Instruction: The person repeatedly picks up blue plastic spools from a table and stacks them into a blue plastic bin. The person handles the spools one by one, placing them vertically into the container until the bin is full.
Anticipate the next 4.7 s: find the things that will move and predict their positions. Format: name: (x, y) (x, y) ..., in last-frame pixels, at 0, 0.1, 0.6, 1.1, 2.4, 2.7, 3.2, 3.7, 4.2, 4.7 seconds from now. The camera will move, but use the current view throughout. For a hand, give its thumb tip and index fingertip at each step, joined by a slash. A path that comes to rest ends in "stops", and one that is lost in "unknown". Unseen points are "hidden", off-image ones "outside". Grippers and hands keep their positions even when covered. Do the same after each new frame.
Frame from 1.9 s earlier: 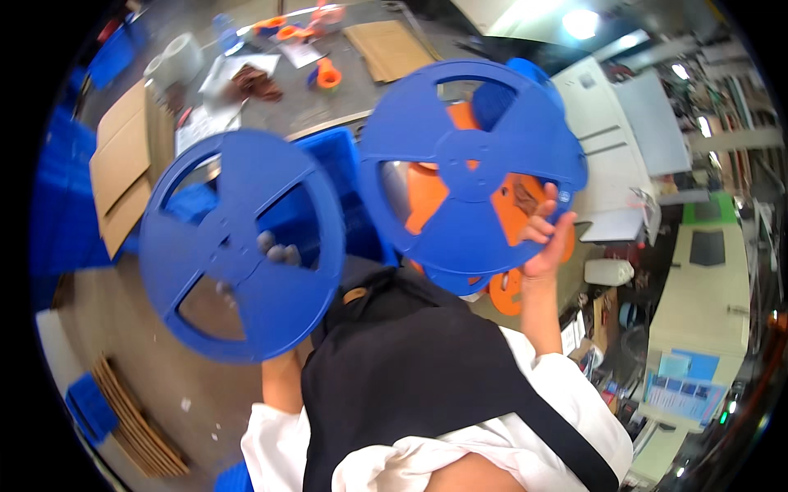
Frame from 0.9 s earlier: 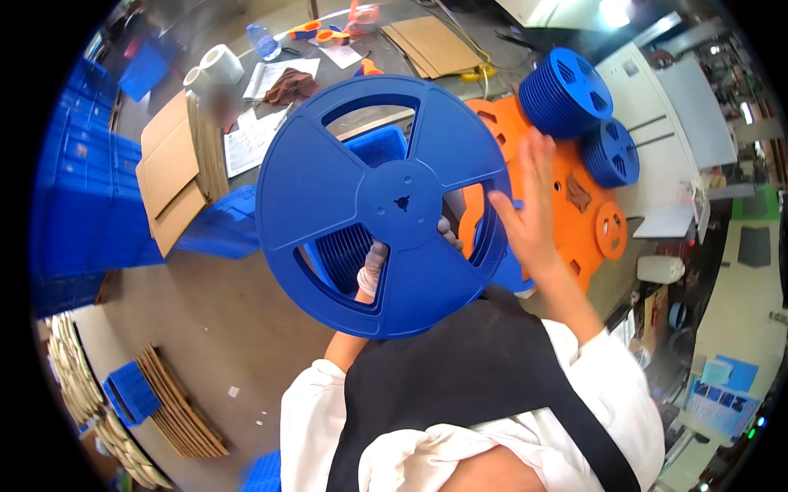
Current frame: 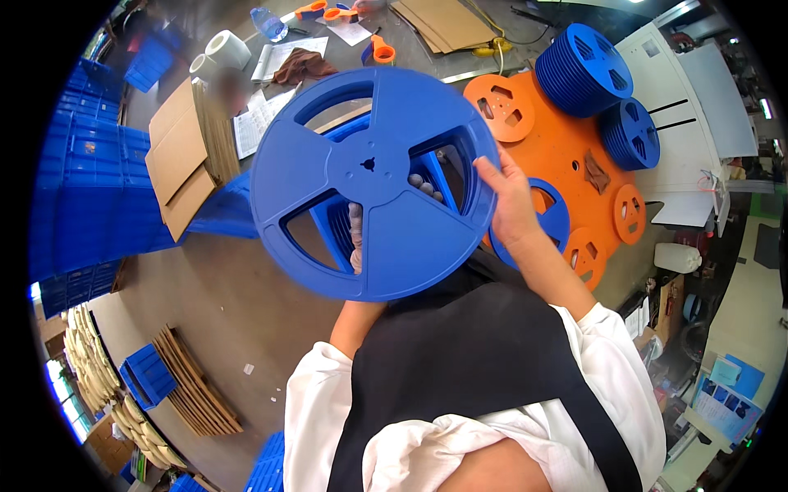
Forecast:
blue plastic spools, small bunch: (372, 187) (365, 186) (374, 166) (387, 190) (397, 177) (400, 153) hidden hidden hidden hidden
blue plastic spool: (373, 178) (390, 157) (376, 161) (388, 185) (408, 173) (405, 150) hidden hidden hidden hidden
blue plastic spool: (536, 221) (536, 221) (536, 221) (536, 221) (536, 221) (526, 222) (537, 212) (590, 280) (556, 406) (526, 425)
left hand: (353, 205)/(405, 185) (352, 203)/(384, 182) (372, 201)/(419, 158) (363, 203)/(418, 180) (406, 165)/(411, 163) (379, 223)/(393, 221) (509, 260)/(505, 235) (552, 324)/(582, 294) (583, 412)/(577, 419) (566, 437)/(549, 440)
right hand: (485, 159)/(482, 148) (512, 138)/(503, 128) (352, 338)/(318, 334) (526, 203)/(524, 174) (518, 275)/(519, 266) (498, 271)/(500, 253) (530, 234)/(538, 231) (589, 326)/(591, 313) (598, 440)/(586, 438) (575, 452)/(565, 449)

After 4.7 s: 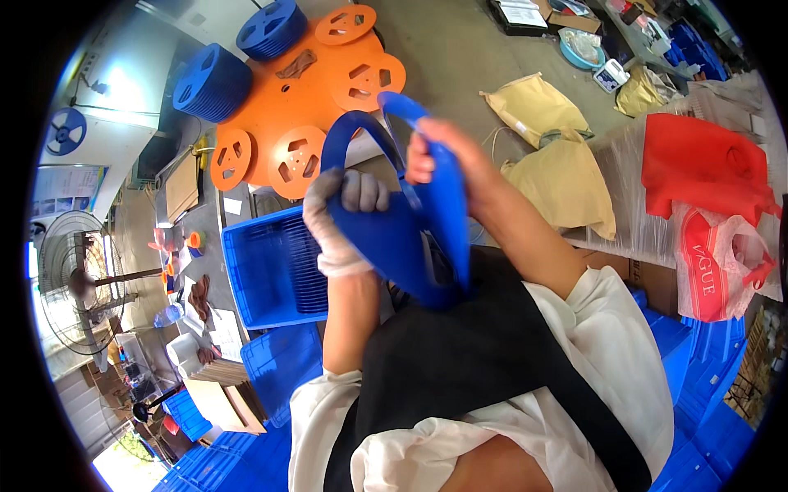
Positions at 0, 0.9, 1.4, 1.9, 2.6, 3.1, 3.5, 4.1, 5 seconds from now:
blue plastic spool: (404, 203) (364, 172) (328, 177) (449, 187) (610, 159) (576, 166) (566, 181) hidden hidden
left hand: (331, 170)/(337, 198) (301, 165)/(310, 168) (254, 165)/(261, 159) (430, 177)/(452, 177) (569, 168)/(569, 160) (556, 169)/(556, 170) (557, 181)/(564, 176) (421, 232)/(416, 226) (355, 314)/(357, 315)
right hand: (422, 128)/(421, 148) (395, 139)/(406, 169) (473, 120)/(469, 139) (474, 192)/(482, 179) (621, 192)/(624, 181) (585, 178)/(588, 172) (573, 195)/(582, 185) (554, 178)/(562, 164) (265, 124)/(268, 118)

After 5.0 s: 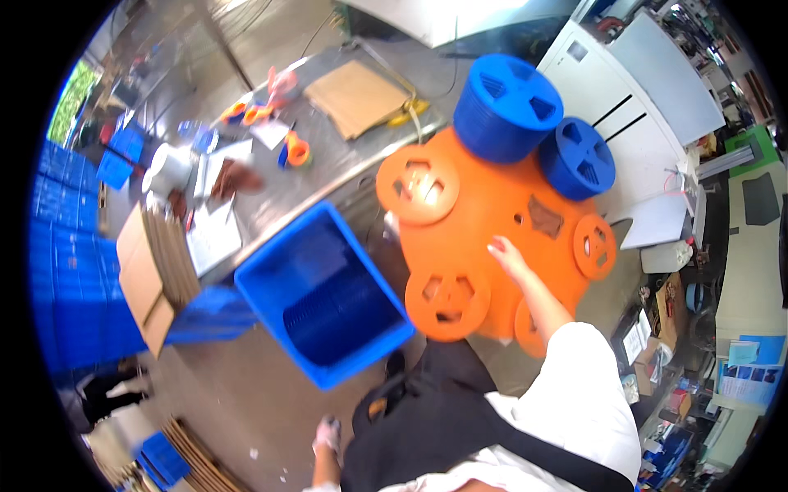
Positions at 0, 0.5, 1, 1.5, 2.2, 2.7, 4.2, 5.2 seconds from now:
stack of blue plastic spools: (507, 108) (507, 108) (509, 122) (434, 267) (410, 341) (426, 324) (485, 344) (456, 333)
blue plastic spool: hidden hidden hidden (407, 277) (369, 355) (385, 343) (326, 269) hidden
blue plastic spool: hidden hidden hidden hidden hidden hidden (448, 347) (424, 342)
left hand: (333, 428)/(330, 422) (357, 437)/(352, 433) (345, 412)/(340, 406) (317, 355)/(314, 342) (339, 345)/(326, 311) (340, 400)/(351, 385) (329, 291)/(328, 284) (359, 377)/(376, 370)
right hand: (481, 249)/(485, 240) (451, 107)/(461, 116) (470, 152)/(475, 143) (489, 238)/(468, 229) (470, 378)/(438, 364) (490, 334)/(460, 320) (528, 374)/(513, 354) (541, 366)/(512, 352)

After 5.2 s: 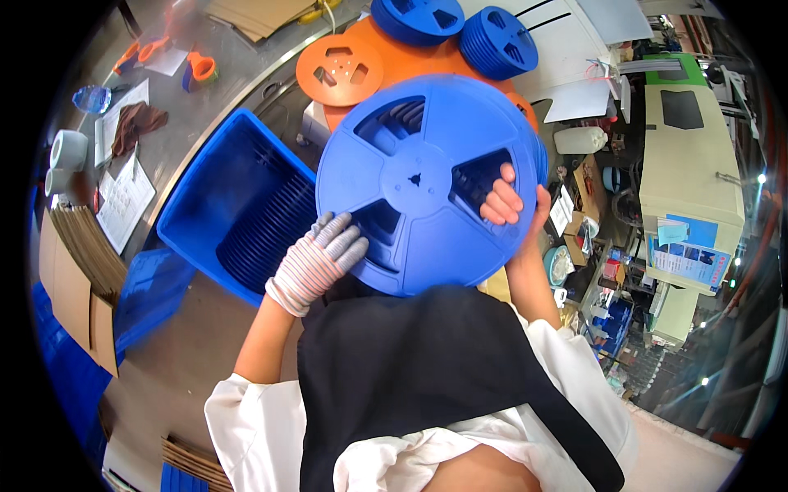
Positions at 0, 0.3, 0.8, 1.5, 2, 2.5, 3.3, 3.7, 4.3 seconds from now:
stack of blue plastic spools: (431, 187) (422, 200) (437, 187) (440, 182) (445, 174) (432, 171) (447, 190) stops
blue plastic spool: (424, 183) (410, 197) (285, 185) (246, 191) (262, 168) hidden hidden hidden hidden
blue plastic spool: hidden hidden (423, 185) (427, 182) (432, 175) (423, 165) (295, 181) (253, 211) (257, 184)
left hand: (346, 258)/(365, 241) (340, 269)/(349, 253) (282, 281)/(275, 267) (268, 211)/(260, 210) (290, 204)/(262, 193) (356, 256)/(369, 233) (283, 280)/(278, 264) (265, 255)/(259, 247) (273, 203)/(264, 201)
right hand: (545, 187)/(515, 179) (519, 167)/(485, 160) (502, 176)/(479, 167) (504, 182)/(484, 174) (518, 185)/(494, 175) (542, 174)/(515, 166) (510, 183)/(487, 175) (507, 184)/(485, 175) (507, 192)/(485, 182)

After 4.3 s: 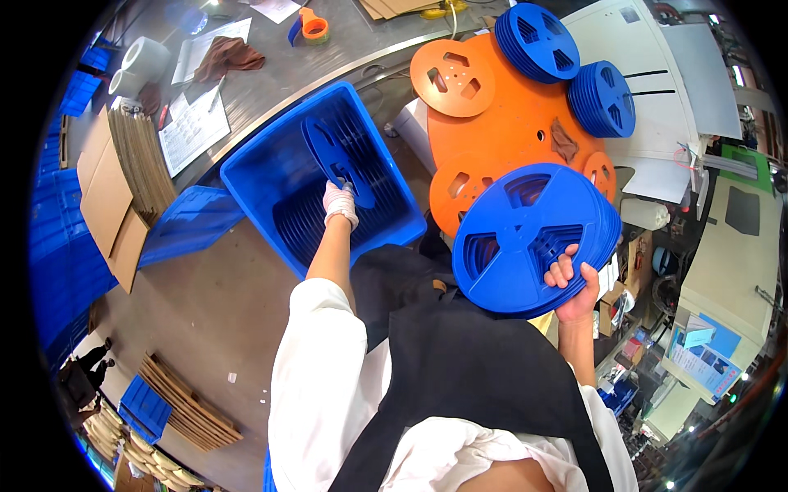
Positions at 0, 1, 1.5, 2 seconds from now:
stack of blue plastic spools: (534, 240) (512, 230) (529, 244) (523, 236)
blue plastic spool: (524, 236) (503, 221) (408, 195) (347, 194)
left hand: (349, 186)/(340, 181) (410, 282)/(429, 263) (358, 285)/(359, 269) (329, 255)/(325, 241)
right hand: (586, 263)/(570, 247) (617, 262)/(595, 248) (585, 241)/(567, 230) (586, 246)/(569, 233)

